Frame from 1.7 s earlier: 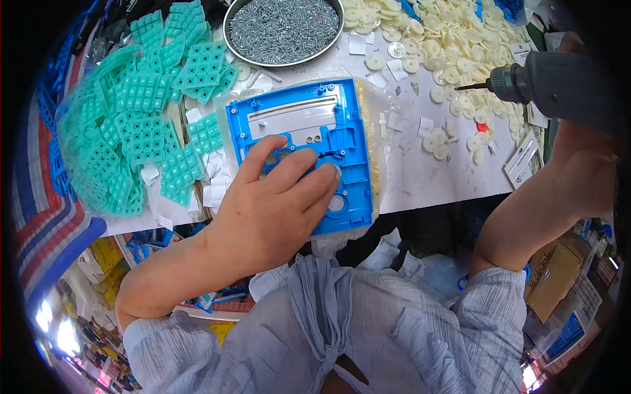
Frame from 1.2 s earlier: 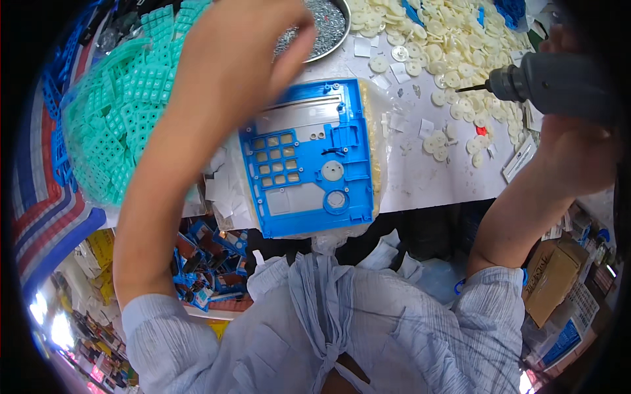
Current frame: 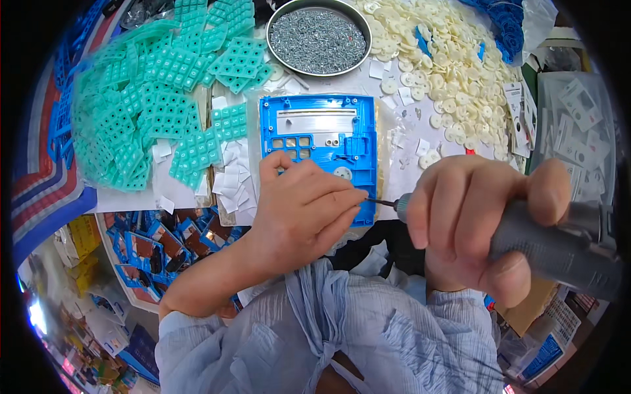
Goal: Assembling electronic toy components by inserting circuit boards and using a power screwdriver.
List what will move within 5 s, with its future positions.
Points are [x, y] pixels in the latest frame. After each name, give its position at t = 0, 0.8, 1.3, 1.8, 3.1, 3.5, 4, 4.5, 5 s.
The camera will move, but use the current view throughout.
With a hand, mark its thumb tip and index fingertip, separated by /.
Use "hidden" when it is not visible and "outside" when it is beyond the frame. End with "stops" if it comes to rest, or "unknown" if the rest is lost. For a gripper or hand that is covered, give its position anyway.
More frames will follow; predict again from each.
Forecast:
gray power screwdriver: [523, 236] [515, 219] [492, 193] [460, 194] [542, 181] hidden hidden hidden hidden
mint green rubber keypad: [195, 157] [195, 157] [195, 157] [195, 157] hidden [194, 160] [276, 167] [293, 163] [288, 165]
small silver screw: [367, 199] [379, 190] [364, 176] [342, 174] [335, 177] [335, 177] hidden hidden hidden
left hand: [346, 209]/[354, 199] [337, 237]/[340, 185] [341, 233]/[339, 186] [340, 233]/[337, 190] [253, 185]/[253, 160] [199, 166]/[189, 148] [244, 179]/[245, 158] [266, 206]/[271, 190] [272, 211]/[276, 193]
right hand: [496, 281]/[551, 194] [489, 264]/[518, 185] [451, 230]/[463, 146] [392, 204]/[410, 136] [541, 191]/[550, 95] [552, 170]/[594, 147] [293, 181]/[279, 132] [294, 157]/[294, 140] [312, 221]/[299, 154]

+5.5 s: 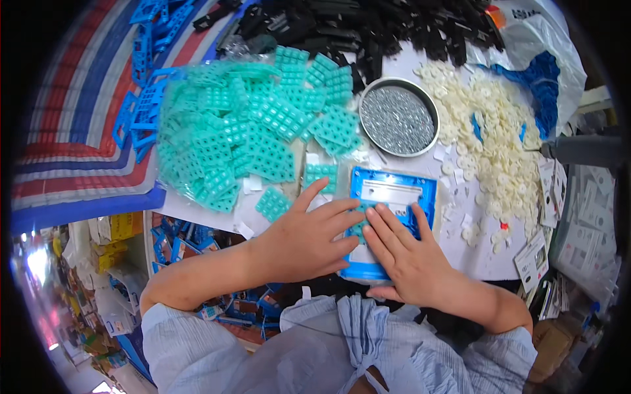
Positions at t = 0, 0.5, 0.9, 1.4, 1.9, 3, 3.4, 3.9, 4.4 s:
clear plastic bag with pale parts: hidden hidden hidden [371, 363] [367, 359] [364, 346] stops
left hand: [339, 259]/[351, 238] [271, 66]/[270, 46] [411, 114]/[435, 99] [401, 341]/[430, 331] [431, 360]/[448, 349] [455, 334]/[466, 323] [451, 333]/[462, 323] [444, 326]/[455, 315] [439, 337]/[450, 330]
right hand: [373, 294]/[372, 230] [396, 296]/[399, 252] [425, 329]/[421, 327] [334, 356]/[330, 356] [364, 363]/[361, 357] [328, 315]/[327, 319] [328, 326]/[329, 323] [331, 314]/[333, 323] [328, 342]/[331, 339]

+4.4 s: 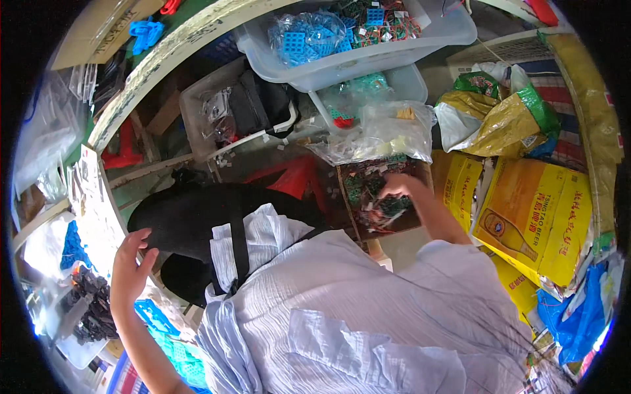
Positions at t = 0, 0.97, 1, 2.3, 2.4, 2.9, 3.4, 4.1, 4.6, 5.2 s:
small bundle of wired circuit boards: [385, 202] [126, 321] [126, 327] [119, 306] [113, 301] [143, 341] [106, 301] [132, 325] [119, 326] [97, 305]
pile of black plastic parts: [94, 305] [94, 305] [94, 305] [110, 314] [111, 315] [102, 308] [109, 315] [108, 306] [102, 311] [108, 315]
left hand: [152, 253]/[147, 232] [147, 318]/[142, 307] [145, 323]/[140, 313] [120, 311]/[122, 309] [112, 304]/[115, 302] [142, 342]/[143, 338] [106, 302]/[106, 299] [131, 323]/[132, 318] [117, 326]/[120, 322] [96, 310]/[95, 305]
right hand: [379, 197]/[380, 188] [124, 294]/[118, 287] [122, 301]/[118, 295] [116, 299]/[114, 299] [110, 296]/[108, 296] [140, 338]/[137, 337] [105, 302]/[105, 300] [131, 323]/[130, 322] [117, 326]/[116, 324] [96, 306]/[95, 305]

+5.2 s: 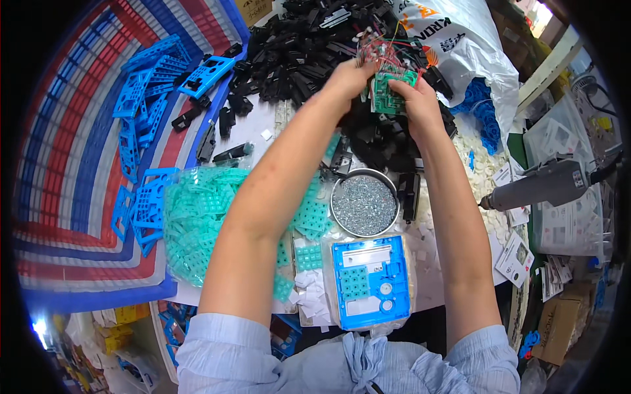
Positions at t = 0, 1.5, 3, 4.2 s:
small bundle of wired circuit boards: [390, 84] [284, 114] [295, 108] hidden
pile of black plastic parts: [335, 59] [356, 72] [389, 74] [389, 74]
left hand: [376, 65]/[378, 64] [311, 135]/[305, 129] [267, 178]/[265, 167] [457, 307]/[467, 295]
right hand: [390, 81]/[389, 74] [333, 137]/[335, 131] [456, 373]/[459, 368] [373, 388]/[367, 386]

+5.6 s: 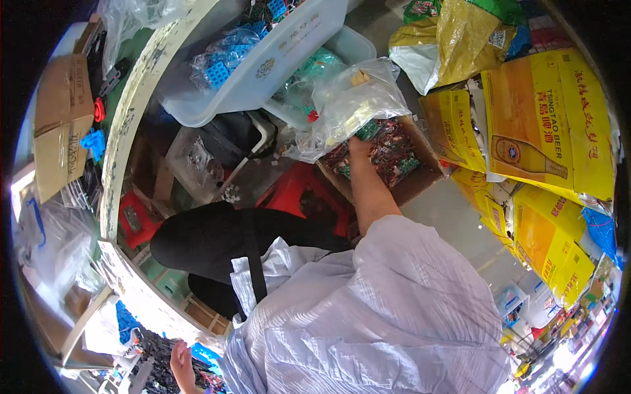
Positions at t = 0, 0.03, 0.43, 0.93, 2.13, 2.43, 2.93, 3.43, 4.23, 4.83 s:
left hand: [185, 351]/[180, 342] [185, 350]/[180, 341] [188, 350]/[184, 341] [199, 351]/[194, 342] [200, 351]/[194, 343] stops
right hand: [350, 134]/[365, 143] [350, 135]/[367, 144] [355, 129]/[374, 132] [373, 125]/[390, 120] [361, 126]/[363, 110] [360, 123]/[362, 108] [355, 126]/[356, 113] [364, 126]/[365, 116] [367, 125]/[369, 119] [369, 125]/[371, 121]

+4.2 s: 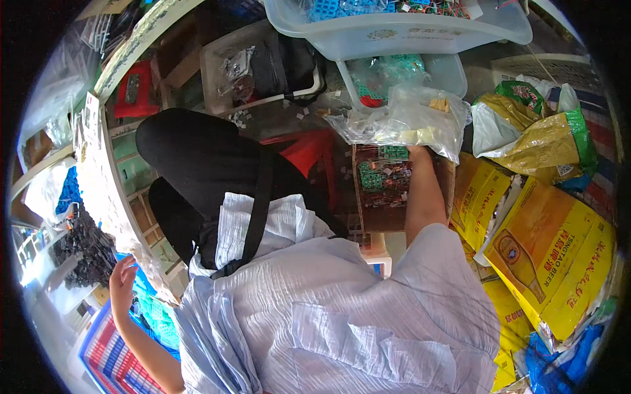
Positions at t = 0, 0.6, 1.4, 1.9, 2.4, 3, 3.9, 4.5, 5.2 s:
large bundle of wired circuit boards: [389, 162] [388, 162] [387, 165] [394, 166] [398, 168] [404, 182] [257, 114] [89, 289] [110, 311]
left hand: [133, 270]/[131, 259] [133, 270]/[131, 258] [134, 271]/[132, 259] [133, 266]/[132, 254] [128, 268]/[123, 253] [118, 255]/[112, 232] [229, 236]/[211, 170] [106, 303]/[106, 298] [115, 319]/[114, 320]
right hand: [403, 141]/[408, 136] [405, 142]/[408, 139] [405, 141]/[406, 138] [414, 141]/[412, 138] [422, 170]/[417, 168] [425, 198]/[420, 192] [385, 164]/[340, 89] [96, 288]/[93, 278] [106, 309]/[100, 301]

